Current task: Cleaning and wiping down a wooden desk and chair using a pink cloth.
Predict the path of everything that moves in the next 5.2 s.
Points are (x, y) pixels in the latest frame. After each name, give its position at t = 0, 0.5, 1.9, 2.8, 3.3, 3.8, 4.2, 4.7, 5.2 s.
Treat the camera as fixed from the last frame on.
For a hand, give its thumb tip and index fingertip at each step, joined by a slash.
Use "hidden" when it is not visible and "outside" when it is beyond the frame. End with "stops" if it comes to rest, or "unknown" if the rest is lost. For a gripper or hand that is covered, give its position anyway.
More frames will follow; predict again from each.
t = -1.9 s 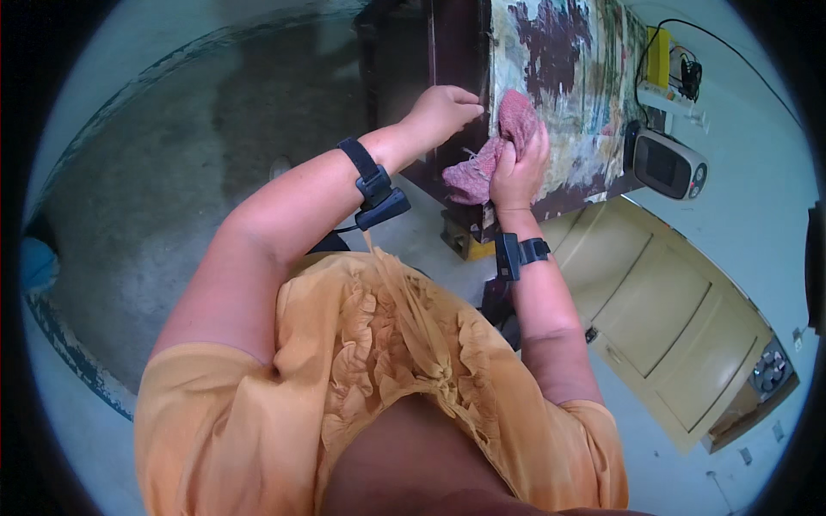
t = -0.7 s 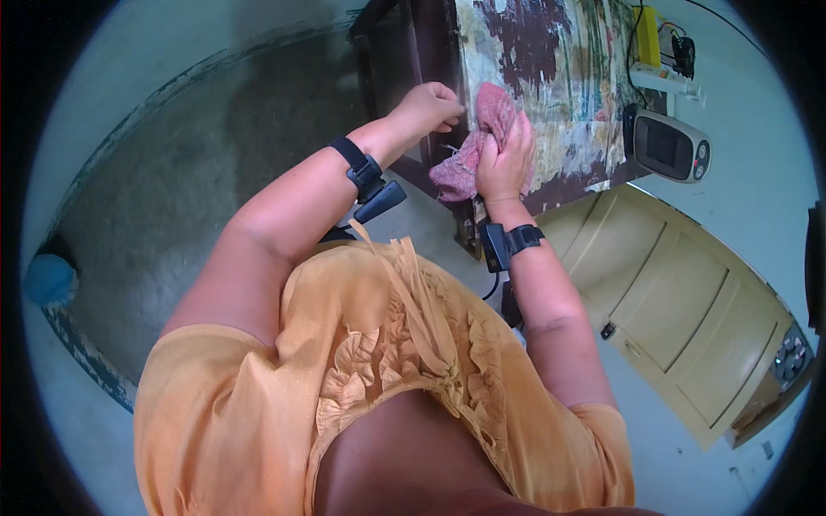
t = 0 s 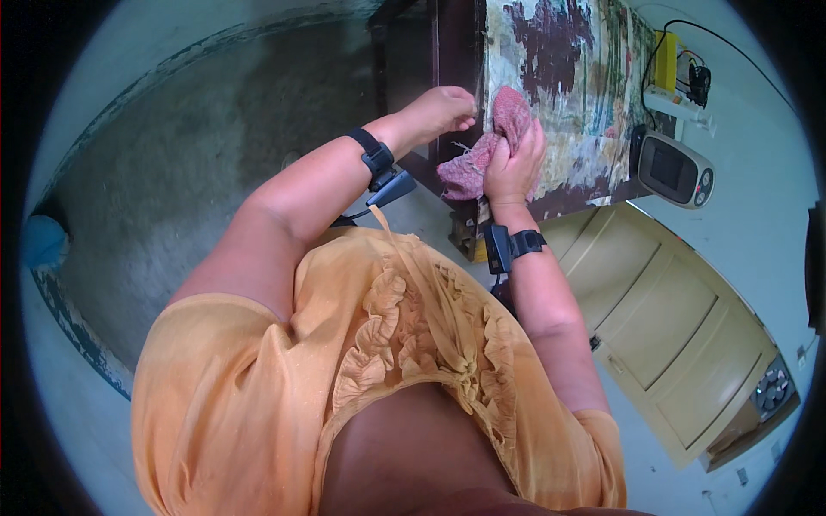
pink cloth: (488, 144) (490, 143) (490, 136) (456, 135) (426, 89) (436, 155) (430, 90) (422, 145) (437, 168)
left hand: (475, 108)/(475, 106) (479, 114)/(475, 116) (459, 148)/(467, 157) (465, 148)/(462, 125) (427, 91)/(427, 75) (433, 160)/(443, 147) (443, 103)/(444, 82) (425, 152)/(436, 144) (434, 159)/(440, 155)
right hand: (499, 140)/(529, 121) (499, 140)/(529, 122) (510, 137)/(524, 119) (480, 143)/(492, 102) (479, 146)/(495, 105) unknown

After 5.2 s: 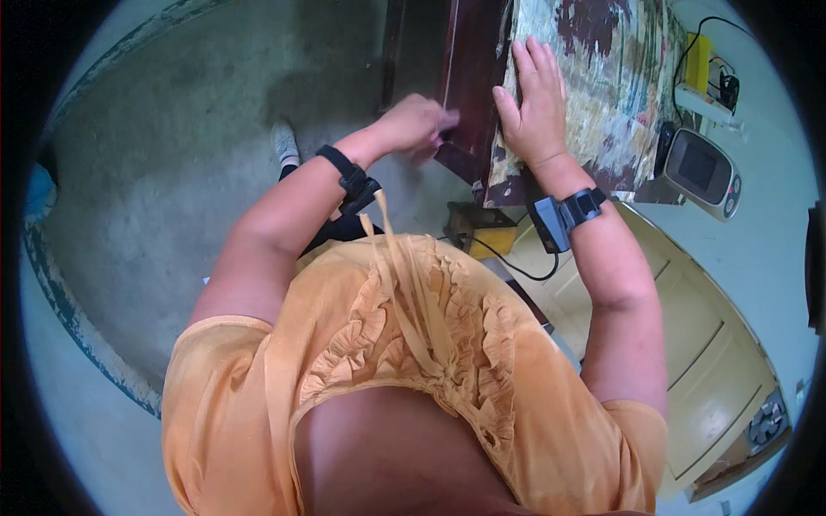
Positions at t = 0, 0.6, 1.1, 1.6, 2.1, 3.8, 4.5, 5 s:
pink cloth: (441, 129) (457, 90) (582, 167) (574, 164) (581, 176) hidden hidden (361, 32)
small yellow wooden stool: (484, 232) (484, 232) (484, 232) (484, 232) (484, 238) (252, 126) (246, 121) hidden
left hand: (438, 117)/(446, 114) (434, 106)/(465, 80) (552, 160)/(585, 178) (554, 166)/(587, 164) (562, 191)/(583, 159) unknown
right hand: (494, 89)/(518, 44) (495, 84)/(513, 56) (515, 254)/(520, 247) (455, 254)/(455, 255) (476, 245)/(471, 253) (240, 142)/(248, 140) (225, 119)/(225, 119) (297, 115)/(309, 107)

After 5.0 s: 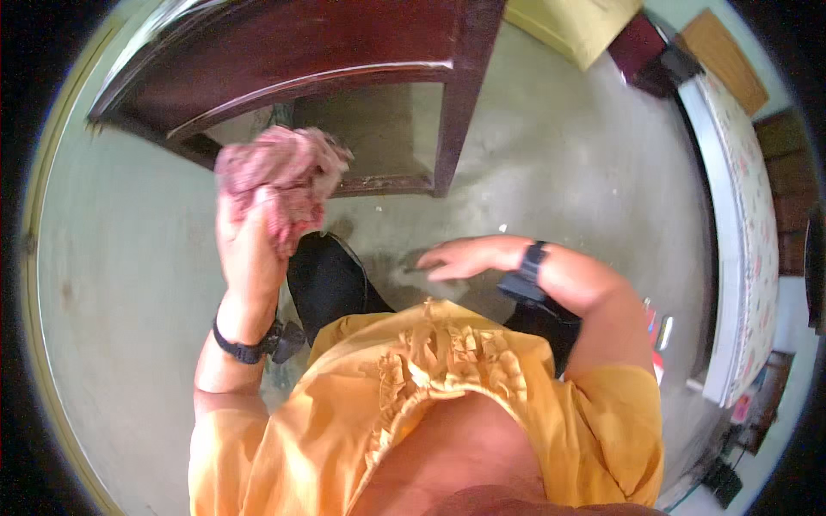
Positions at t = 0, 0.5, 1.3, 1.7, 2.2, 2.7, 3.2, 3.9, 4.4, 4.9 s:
pink cloth: (287, 178) (282, 190) (229, 171) (159, 254) (184, 305) (205, 246) (301, 172) (471, 144) (499, 49) outside
left hand: (263, 186)/(246, 137) (206, 176)/(258, 136) (147, 176)/(175, 119) (110, 264)/(113, 224) (101, 282)/(112, 266) (139, 206)/(172, 161) (213, 144)/(255, 107) (383, 48)/(463, 48) (407, 26)/(429, 15) (480, 1)/outside
right hand: (432, 282)/(424, 268) (621, 276)/(596, 184) (344, 256)/(339, 236) (344, 355)/(329, 341) (357, 400)/(358, 393) (566, 324)/(564, 314) (518, 366)/(520, 360) (537, 145)/(502, 119) (594, 45)/(572, 34) outside

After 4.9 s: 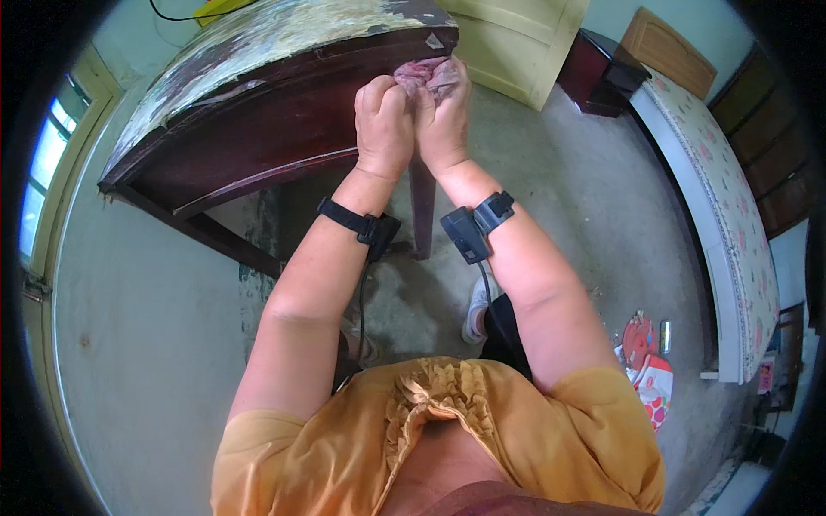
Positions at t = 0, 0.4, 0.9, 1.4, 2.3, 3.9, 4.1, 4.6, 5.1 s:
pink cloth: (427, 80) (437, 146) (392, 88) (247, 137) (289, 176) (179, 72) (198, 74) (105, 153) (166, 195)
left hand: (409, 99)/(406, 90) (418, 168)/(420, 162) (361, 127)/(361, 104) (242, 179)/(216, 173) (314, 201)/(271, 192) (169, 193)/(126, 158) (174, 204)/(125, 167) (164, 245)/(147, 227) (169, 252)/(171, 217)
right hand: (412, 88)/(457, 57) (420, 155)/(438, 129) (400, 118)/(369, 105) (267, 170)/(216, 177) (299, 210)/(266, 204) (151, 155)/(111, 164) (151, 149)/(113, 151) (107, 211)/(83, 231) (160, 234)/(149, 238)

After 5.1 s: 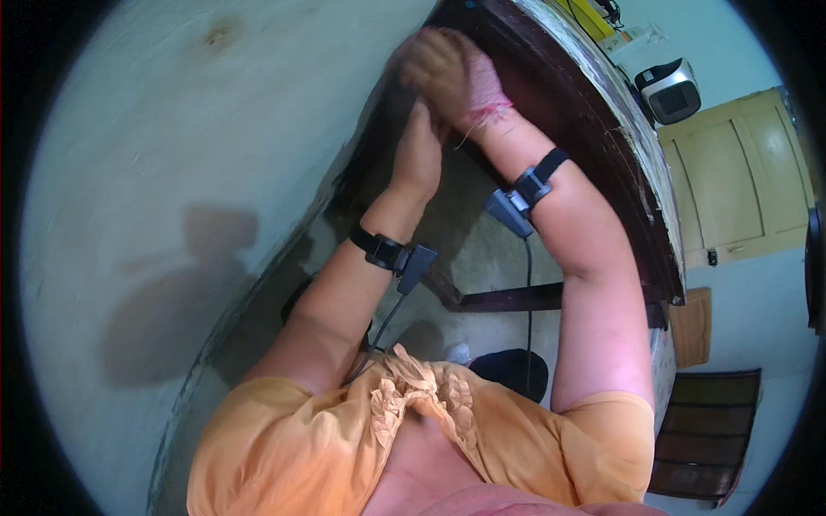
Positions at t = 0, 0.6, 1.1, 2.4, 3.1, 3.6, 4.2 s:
pink cloth: (472, 77) (484, 143) (528, 213) (507, 162) (487, 142) (565, 255) (556, 299)
left hand: (420, 98)/(434, 80) (385, 122)/(401, 118) (500, 208)/(514, 185) (449, 148)/(455, 135) (478, 152)/(477, 141) (554, 270)/(559, 260) (555, 265)/(567, 257)
right hand: (422, 76)/(414, 64) (448, 135)/(445, 114) (501, 200)/(507, 184) (462, 151)/(466, 133) (485, 157)/(487, 146) (564, 269)/(578, 249) (573, 298)/(575, 285)

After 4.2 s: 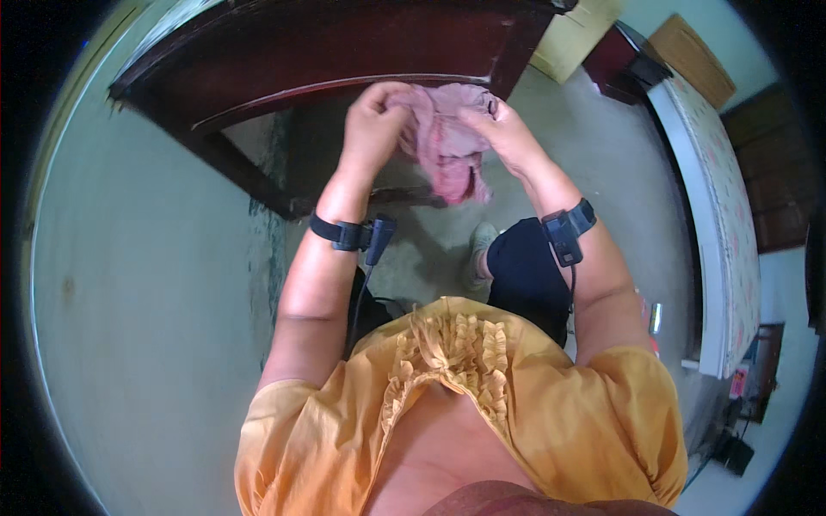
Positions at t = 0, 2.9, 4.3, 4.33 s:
pink cloth: (445, 133) (461, 83) (462, 99) (464, 98)
left hand: (403, 109)/(409, 90) (472, 97)/(488, 72) (468, 101)/(480, 83) (469, 100)/(482, 84)
right hand: (457, 115)/(455, 101) (500, 133)/(475, 134) (480, 133)/(462, 143) (480, 132)/(461, 142)

